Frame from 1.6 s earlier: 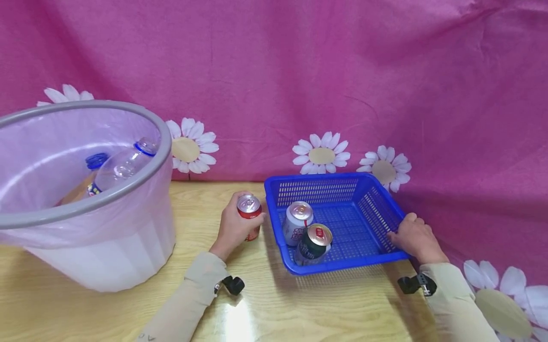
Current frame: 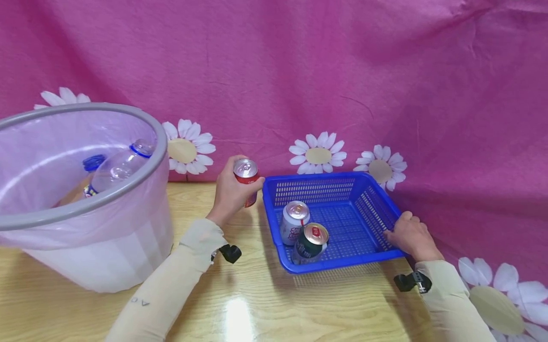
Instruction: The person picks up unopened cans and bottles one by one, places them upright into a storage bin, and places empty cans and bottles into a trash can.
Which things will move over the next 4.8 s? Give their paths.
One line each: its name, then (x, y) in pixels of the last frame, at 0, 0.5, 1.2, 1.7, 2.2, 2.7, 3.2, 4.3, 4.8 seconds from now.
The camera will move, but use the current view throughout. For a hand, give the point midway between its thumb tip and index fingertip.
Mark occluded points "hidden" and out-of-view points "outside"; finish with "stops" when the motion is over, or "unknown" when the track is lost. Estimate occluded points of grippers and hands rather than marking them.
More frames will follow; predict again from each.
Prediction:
red soda can: (247, 180) (259, 168) (273, 168) (281, 173) (288, 178) (288, 181) (288, 183) (289, 189) (288, 191)
left hand: (260, 169) (270, 159) (285, 160) (293, 164) (299, 170) (299, 174) (299, 177) (299, 184) (298, 187)

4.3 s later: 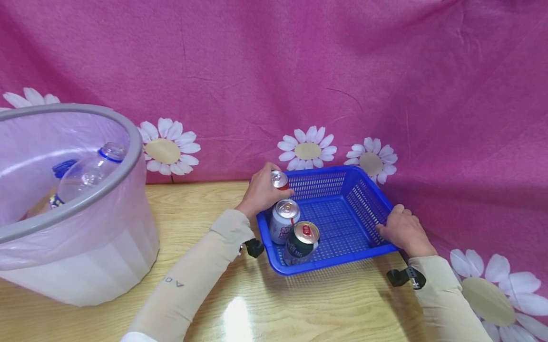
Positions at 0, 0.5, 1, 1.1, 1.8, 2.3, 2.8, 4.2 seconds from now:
left hand: (289, 182) (288, 185) (289, 187) (289, 187) (289, 190) (289, 189) (290, 185) (261, 174)

